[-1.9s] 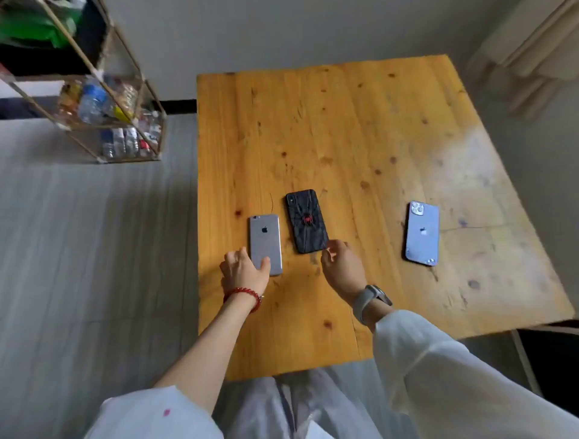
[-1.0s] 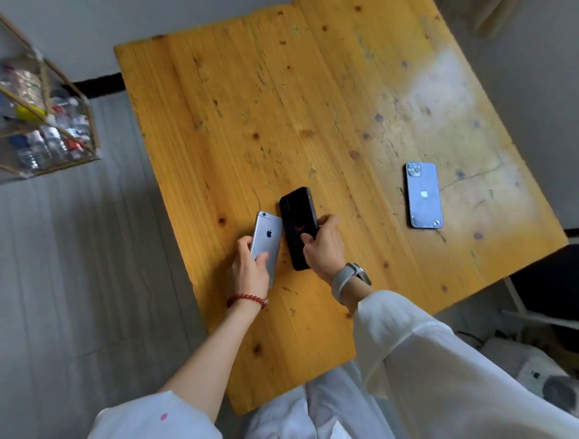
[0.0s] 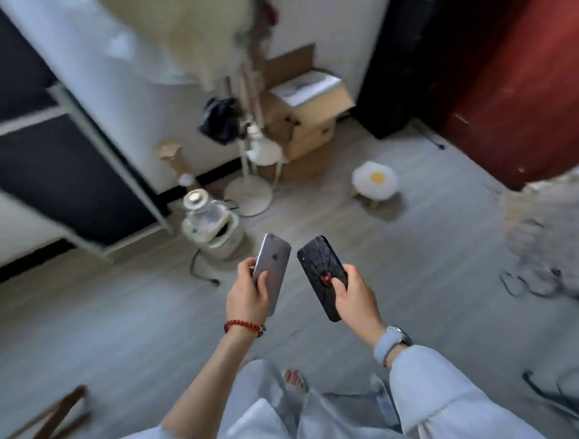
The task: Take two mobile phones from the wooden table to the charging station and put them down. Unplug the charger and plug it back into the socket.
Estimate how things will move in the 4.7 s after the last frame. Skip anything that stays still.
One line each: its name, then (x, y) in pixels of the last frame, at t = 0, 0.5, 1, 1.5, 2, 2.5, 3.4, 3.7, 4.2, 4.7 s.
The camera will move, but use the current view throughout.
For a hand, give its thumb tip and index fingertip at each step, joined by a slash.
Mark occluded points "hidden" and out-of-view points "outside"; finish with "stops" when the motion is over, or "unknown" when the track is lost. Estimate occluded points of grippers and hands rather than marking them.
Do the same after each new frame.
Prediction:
silver iPhone: (272, 270) (433, 175) (560, 153) outside outside outside stops
black phone with red spider emblem: (324, 276) (472, 196) outside outside outside outside outside stops
left hand: (261, 271)/(254, 262) (427, 170)/(425, 163) (556, 145)/(554, 142) outside outside outside outside outside outside outside
right hand: (336, 277)/(339, 267) (480, 205)/(482, 206) outside outside outside outside outside outside outside outside

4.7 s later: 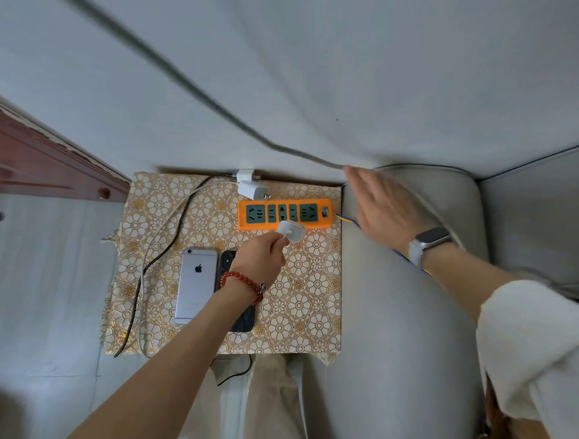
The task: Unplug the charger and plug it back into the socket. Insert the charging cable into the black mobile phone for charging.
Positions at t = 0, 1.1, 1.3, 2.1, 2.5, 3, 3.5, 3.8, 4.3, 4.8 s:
orange power strip: (285, 214) (290, 213) (288, 223) (271, 242) (270, 242) (277, 244) stops
rounded white charger plug: (291, 231) (317, 230) (320, 233) (300, 242) stops
white charging cable: hidden (269, 311) (276, 312) (257, 308) (259, 309) (261, 300) (280, 283) (210, 314) (284, 274) (192, 309)
thick gray cord: (326, 163) (322, 194) stops
left hand: (281, 235)/(287, 242) (280, 226)/(288, 191) (269, 232)/(283, 203) (257, 252)/(256, 222) (255, 248)/(255, 225) (236, 342)/(242, 342) (204, 385)/(221, 348) (153, 342)/(162, 352) (184, 403)/(196, 361) (144, 372)/(153, 386)
right hand: (361, 201)/(351, 168) (312, 243)/(312, 215) (311, 243)/(321, 218) (294, 251)/(300, 224) (291, 250)/(300, 227) (289, 307)/(288, 285) (229, 331)/(220, 325) (185, 390)/(177, 372) (246, 362)/(233, 364) outside

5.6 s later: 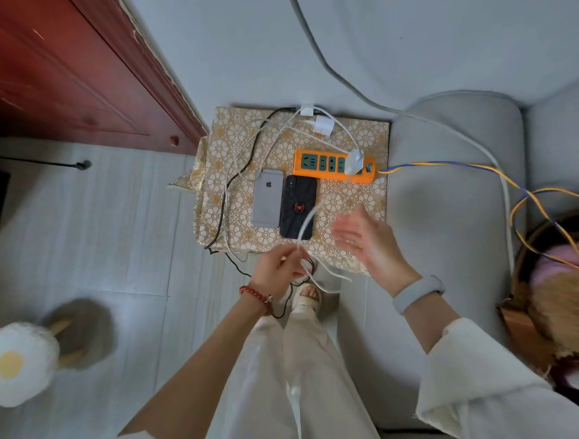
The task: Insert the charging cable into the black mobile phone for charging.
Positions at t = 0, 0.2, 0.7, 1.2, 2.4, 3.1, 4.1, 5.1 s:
black phone with red spider emblem: (298, 207) (298, 207) (298, 207) (298, 207) (298, 207) (300, 207) (308, 231) (320, 220)
white charging cable: (300, 237) (275, 237) (234, 234) (201, 257) (252, 142) (248, 144) (262, 152) (265, 151)
left hand: (297, 250)/(308, 258) (274, 244)/(285, 249) (236, 264)/(246, 266) (193, 316)/(198, 321) (298, 221)/(300, 205) (299, 207)/(288, 175) (329, 229)/(312, 196) (331, 201)/(303, 191)
right hand: (355, 208)/(335, 227) (320, 257)/(304, 289) (331, 261)/(331, 257) (366, 241)/(362, 242) (310, 257)/(308, 269) (304, 250)/(303, 251) (331, 270)/(325, 263) (338, 246)/(333, 244)

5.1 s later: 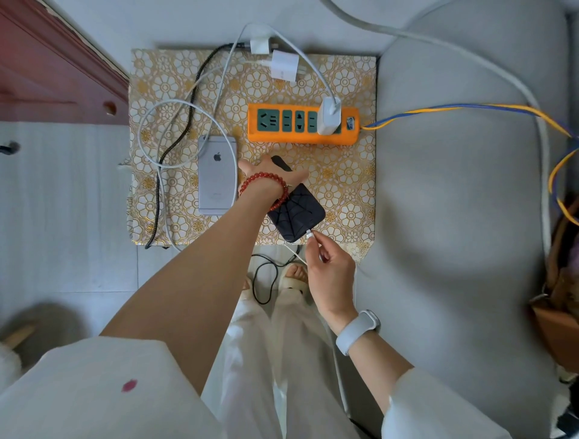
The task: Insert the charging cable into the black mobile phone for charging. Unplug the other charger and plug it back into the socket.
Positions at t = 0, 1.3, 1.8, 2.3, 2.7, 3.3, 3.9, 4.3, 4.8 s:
black phone with red spider emblem: (290, 199) (294, 198) (295, 202) (346, 203) (362, 191) (330, 187) stops
boxy white charger plug: (284, 65) (284, 65) (284, 65) (284, 65) (284, 65) (284, 65) (279, 83) (248, 94) (253, 168)
off-white charging cable: (159, 172) (159, 172) (159, 172) (159, 172) (159, 172) (159, 172) (159, 172) (159, 70) (183, 108)
left hand: (302, 174)/(268, 161) (305, 174)/(267, 162) (306, 178)/(268, 164) (343, 194)/(333, 152) (341, 208)/(343, 164) (220, 172)/(213, 153) (219, 188)/(203, 155) (190, 167)/(181, 148) (188, 148)/(186, 107)
right hand: (312, 236)/(308, 231) (312, 232)/(312, 247) (311, 234)/(309, 241) (344, 247)/(341, 254) (361, 250)/(358, 237) (290, 171)/(286, 150) (274, 93)/(273, 72) (238, 94)/(250, 82) (258, 158)/(232, 151)

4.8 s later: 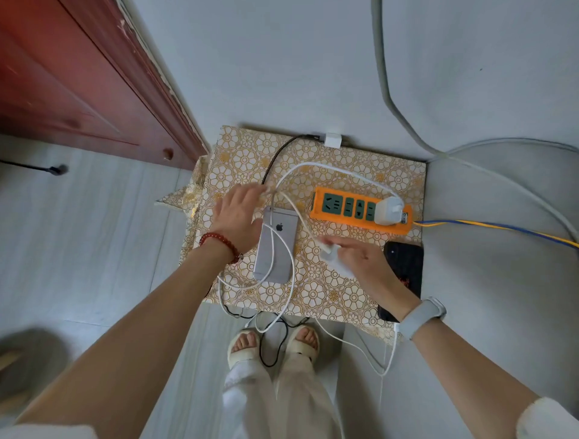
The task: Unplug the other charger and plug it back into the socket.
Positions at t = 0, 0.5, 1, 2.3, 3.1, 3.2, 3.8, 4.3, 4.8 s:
boxy white charger plug: (337, 259) (352, 234) (330, 252) (359, 202) (355, 204) stops
white charging cable: (276, 231) (272, 245) (284, 209) (371, 284) stops
off-white charging cable: (280, 195) (269, 200) (261, 233) (309, 247) (300, 242) (300, 241) (287, 236) (244, 263) (239, 341)
left hand: (259, 217)/(266, 183) (264, 201)/(258, 202) (269, 200)/(272, 213) (295, 255)/(284, 271) (284, 246)/(278, 259) (283, 246)/(278, 256) (268, 245)/(267, 254) (237, 273)/(230, 286) (241, 305)/(236, 317)
right hand: (334, 245)/(315, 237) (342, 240)/(350, 214) (398, 199)/(388, 202) (372, 197)/(368, 195) (357, 204)/(353, 185) (359, 207)/(352, 182) (356, 201)/(348, 179) (311, 326)/(305, 326) (337, 361)/(317, 327)

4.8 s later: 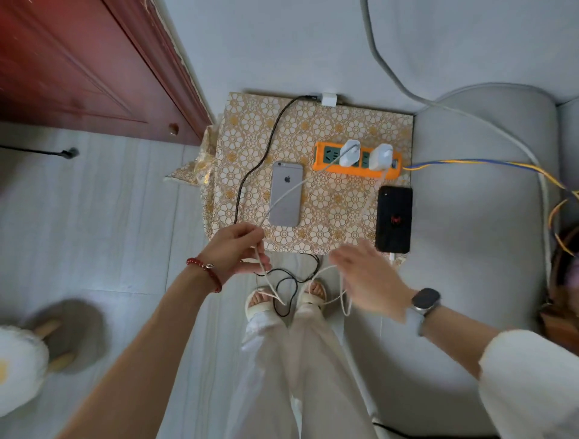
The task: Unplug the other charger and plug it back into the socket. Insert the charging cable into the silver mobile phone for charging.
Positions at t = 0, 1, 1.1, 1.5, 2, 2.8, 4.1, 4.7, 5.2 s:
silver iPhone: (286, 194) (286, 194) (286, 194) (286, 194) (286, 194) (285, 189) (293, 214) (294, 207) (298, 220)
off-white charging cable: (264, 267) (187, 212) (203, 217) (262, 264) (259, 315) (233, 252) (218, 226) (218, 226) (217, 221)
left hand: (265, 232)/(263, 239) (170, 202)/(178, 206) (189, 221)/(178, 225) (263, 264)/(253, 281) (238, 299)/(254, 265) (300, 208)/(269, 190) (313, 201)/(302, 217) (318, 203)/(301, 216) (322, 231)/(285, 225)
right hand: (343, 276)/(326, 253) (313, 278)/(307, 287) (324, 268)/(318, 276) (326, 244)/(326, 241) (333, 230)/(323, 233) (342, 223)/(335, 222) (330, 241)/(331, 245) (332, 242)/(339, 250) (348, 241)/(343, 231)

